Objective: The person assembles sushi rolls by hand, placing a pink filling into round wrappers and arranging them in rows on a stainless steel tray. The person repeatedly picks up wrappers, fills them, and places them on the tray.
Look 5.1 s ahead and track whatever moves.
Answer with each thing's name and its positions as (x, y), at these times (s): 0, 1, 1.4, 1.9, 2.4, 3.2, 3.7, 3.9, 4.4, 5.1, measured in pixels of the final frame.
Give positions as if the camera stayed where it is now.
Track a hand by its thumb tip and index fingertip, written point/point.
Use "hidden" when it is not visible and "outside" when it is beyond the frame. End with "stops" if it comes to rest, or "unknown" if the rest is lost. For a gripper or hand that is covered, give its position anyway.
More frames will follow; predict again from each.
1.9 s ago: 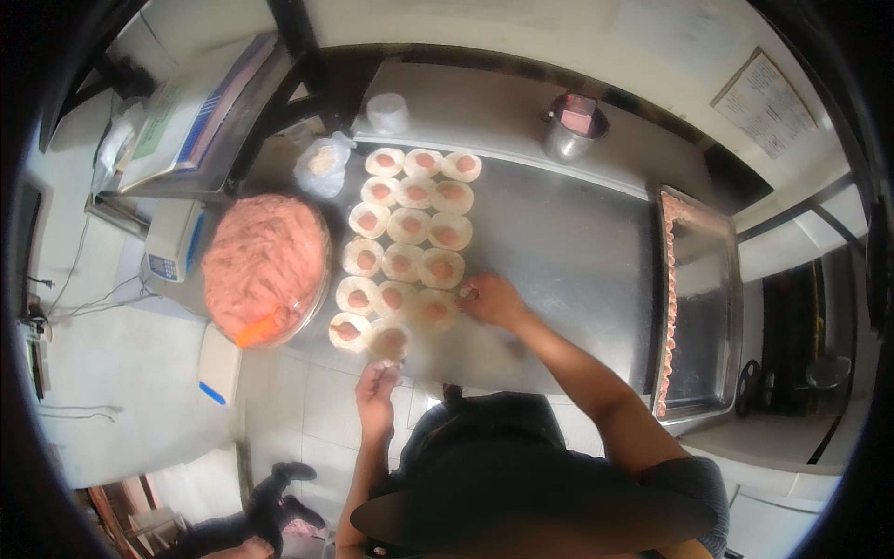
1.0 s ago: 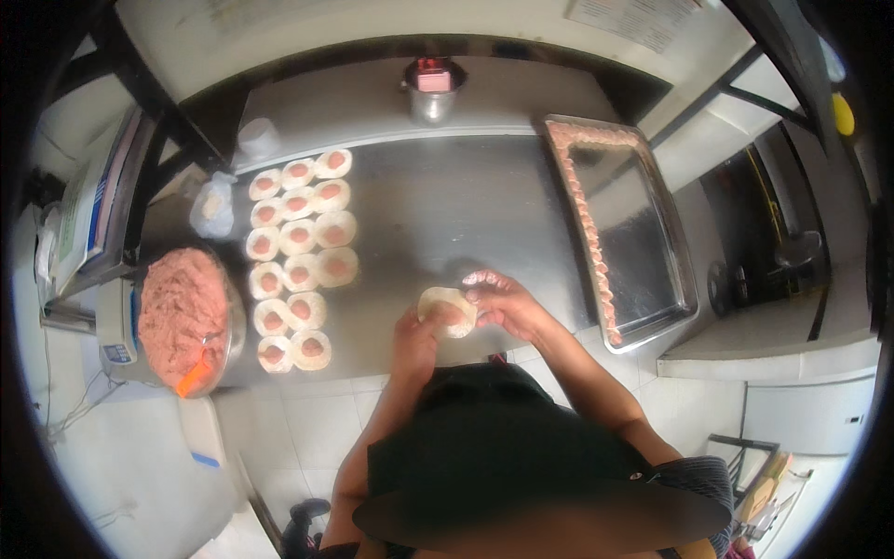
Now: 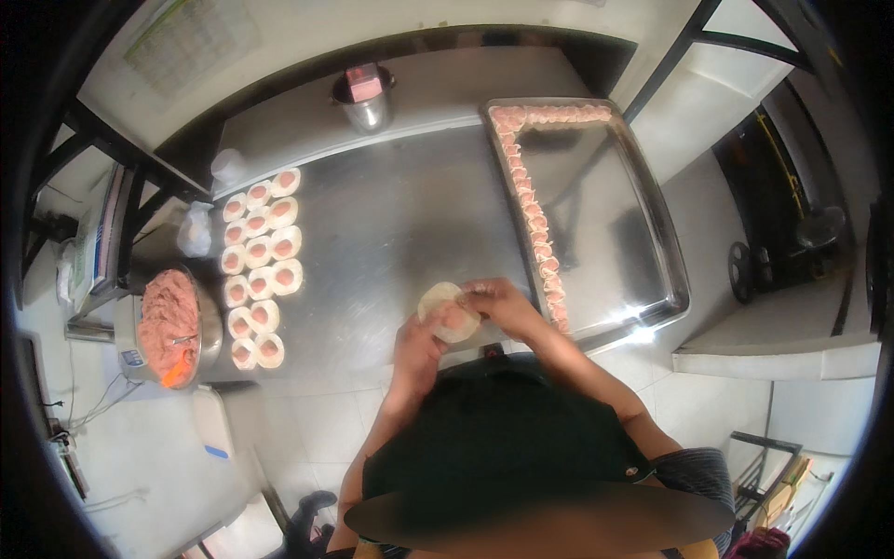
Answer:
round dumpling wrapper with pink filling: (450, 313) (436, 314) (476, 315) (430, 300) (341, 332) (317, 314) (373, 304) (404, 318) (482, 314) (409, 320)
left hand: (435, 310)/(445, 300) (412, 308)/(435, 301) (449, 317)/(462, 298) (400, 307)/(419, 283) (314, 342)/(313, 323) (278, 316)/(284, 300) (343, 320)/(336, 304) (378, 334)/(381, 304) (447, 341)/(460, 297) (400, 348)/(402, 309)
right hand: (459, 298)/(454, 300) (459, 328)/(456, 312) (505, 324)/(497, 316) (449, 310)/(448, 283) (354, 324)/(351, 314) (324, 325)/(325, 305) (362, 341)/(374, 317) (405, 346)/(422, 320) (485, 346)/(496, 309) (380, 364)/(378, 328)

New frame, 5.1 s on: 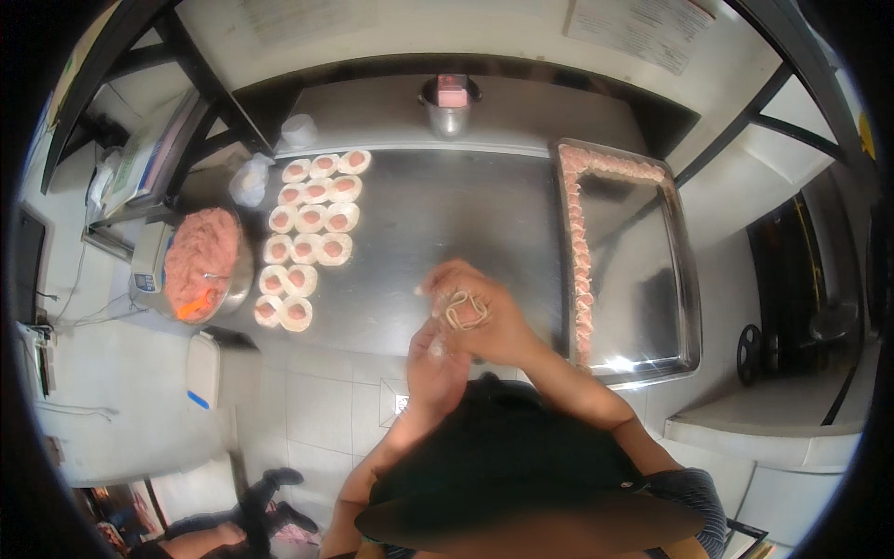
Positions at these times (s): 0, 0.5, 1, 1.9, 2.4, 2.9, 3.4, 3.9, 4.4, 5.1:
round dumpling wrapper with pink filling: (465, 310) (407, 303) (361, 309) (384, 301) stops
round dumpling wrapper with pink filling: (334, 249) (334, 249) (334, 249) (334, 249) (378, 293) (484, 318) (529, 315) (450, 328) (422, 327) (465, 318)
left hand: (451, 334)/(459, 299) (388, 323)/(398, 293) (338, 301)/(367, 287) (296, 329)/(305, 322) (374, 293)/(390, 284) (469, 309)/(489, 307) (499, 326)/(510, 300) (417, 320)/(444, 304) (405, 318)/(424, 308) (440, 304)/(458, 288)
right hand: (432, 342)/(441, 308) (367, 333)/(374, 300) (355, 325)/(340, 287) (350, 244)/(353, 243) (414, 277)/(413, 264) (506, 323)/(503, 311) (554, 327)/(551, 310) (482, 316)/(476, 298) (451, 330)/(455, 308) (481, 341)/(493, 317)

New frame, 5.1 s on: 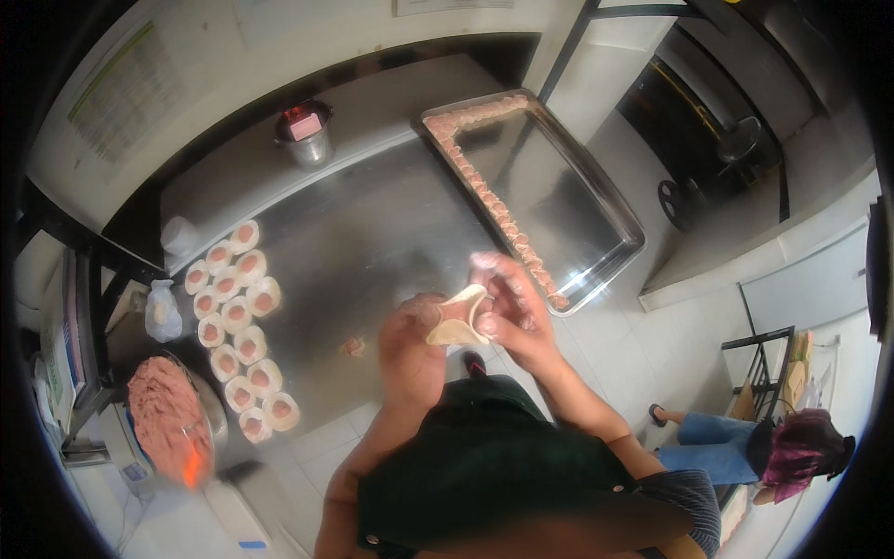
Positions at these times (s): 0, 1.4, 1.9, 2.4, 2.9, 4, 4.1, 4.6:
round dumpling wrapper with pink filling: (458, 316) (426, 351) (372, 324) (402, 314) (402, 335) (491, 284) (497, 265) (442, 142)
left hand: (420, 319)/(426, 295) (387, 365)/(389, 337) (360, 353)/(354, 315) (388, 341)/(399, 308) (373, 335)/(403, 310) (453, 229)/(495, 227) (458, 226)/(487, 224) (355, 400)/(373, 384)
right hand: (478, 327)/(474, 301) (425, 397)/(393, 363) (355, 378)/(339, 343) (366, 352)/(366, 311) (414, 363)/(382, 316) (511, 301)/(487, 282) (516, 257)/(497, 242) (447, 142)/(447, 133)

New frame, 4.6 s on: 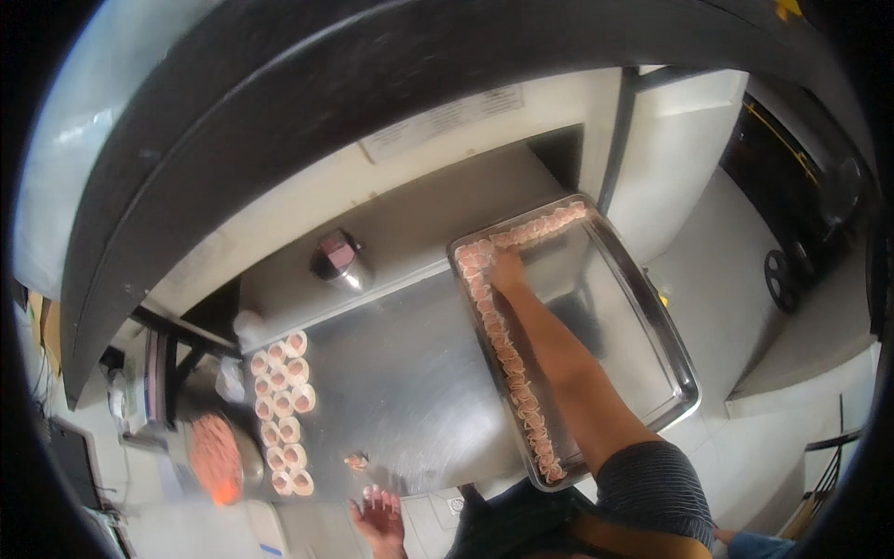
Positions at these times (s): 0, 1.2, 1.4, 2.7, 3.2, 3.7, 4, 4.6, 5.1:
round dumpling wrapper with pink filling: (356, 461) (347, 458) (316, 460) (454, 413) (506, 249) hidden hidden hidden hidden
round dumpling wrapper with pink filling: (303, 400) (303, 400) (303, 400) (303, 400) (303, 400) (303, 400) (303, 400) (302, 402) (320, 466)
left hand: (347, 498)/(368, 490) (340, 473)/(338, 458) (317, 472)/(317, 454) (385, 419)/(429, 407) (345, 496)/(357, 490) (334, 504)/(337, 497) (318, 505)/(318, 497) (308, 469)/(316, 462) (325, 461)/(338, 451)
right hand: (495, 262)/(497, 250) (349, 470)/(343, 452) (316, 478)/(313, 454) (463, 419)/(452, 398) (503, 253)/(507, 236) (422, 328)/(420, 317) (323, 388)/(331, 374) (313, 394)/(319, 389) (340, 446)/(340, 436)

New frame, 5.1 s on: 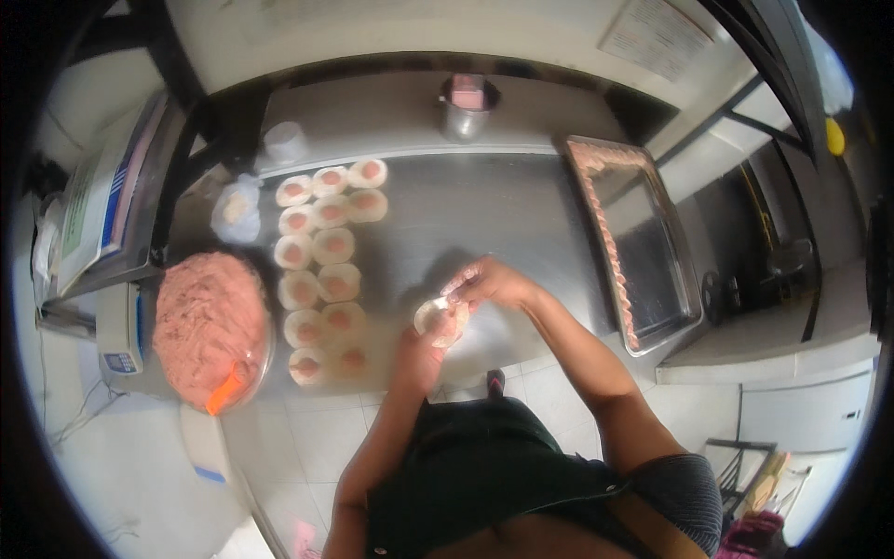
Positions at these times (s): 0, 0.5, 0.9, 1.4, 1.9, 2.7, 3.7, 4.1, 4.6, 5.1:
round dumpling wrapper with pink filling: (441, 321) (574, 307) (617, 311) (631, 301) (608, 323) (672, 307) (663, 343) (640, 338) (626, 319) (658, 319)
left hand: (441, 316)/(448, 305) (570, 309)/(563, 299) (590, 312)/(592, 307) (588, 316)/(592, 304) (559, 325)/(569, 305) (624, 317)/(619, 293) (628, 363)/(608, 328) (592, 351)/(583, 307) (575, 326)/(594, 308) (609, 337)/(621, 314)
right hand: (456, 298)/(444, 288) (575, 301)/(568, 303) (617, 308)/(605, 305) (626, 308)/(619, 305) (612, 314)/(610, 307) (652, 334)/(666, 309) (632, 347)/(645, 316) (606, 360)/(628, 327) (575, 340)/(596, 306) (614, 341)/(627, 305)

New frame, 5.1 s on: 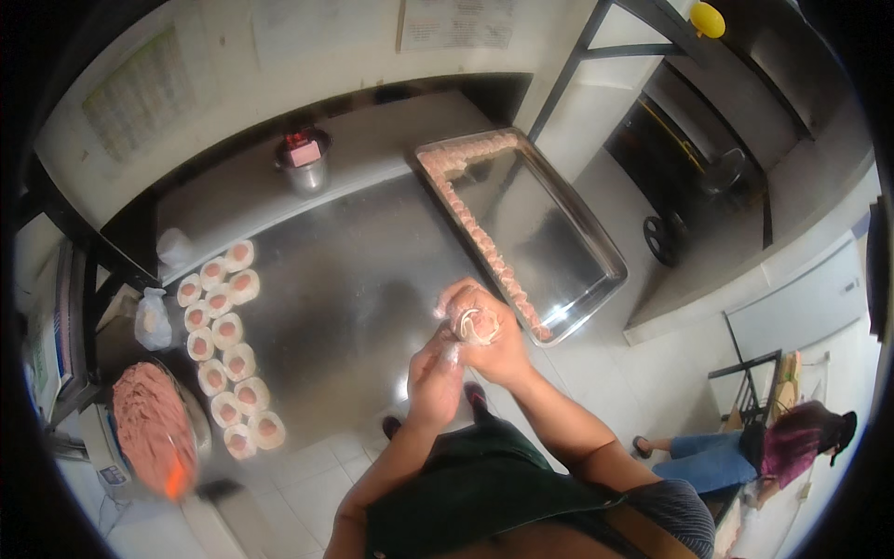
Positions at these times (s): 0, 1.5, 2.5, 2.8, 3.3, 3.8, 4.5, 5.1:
round dumpling wrapper with pink filling: (478, 324) (488, 178) hidden hidden hidden hidden hidden hidden
round dumpling wrapper with pink filling: (243, 285) (243, 285) (243, 285) (245, 285) (254, 354) (335, 338) (399, 335) (303, 430)
left hand: (450, 354)/(462, 325) (411, 345)/(420, 323) (370, 451)/(367, 445) (331, 461)/(335, 460) (265, 372)/(273, 354) (335, 337)/(341, 322) (380, 362)/(373, 335) (297, 432)/(295, 410)
right hand: (441, 361)/(445, 318) (484, 189)/(482, 178) (375, 248)/(370, 235) (265, 279)/(271, 266) (290, 330)/(281, 323) (374, 310)/(355, 303) (429, 318)/(412, 314) (328, 418)/(310, 394)

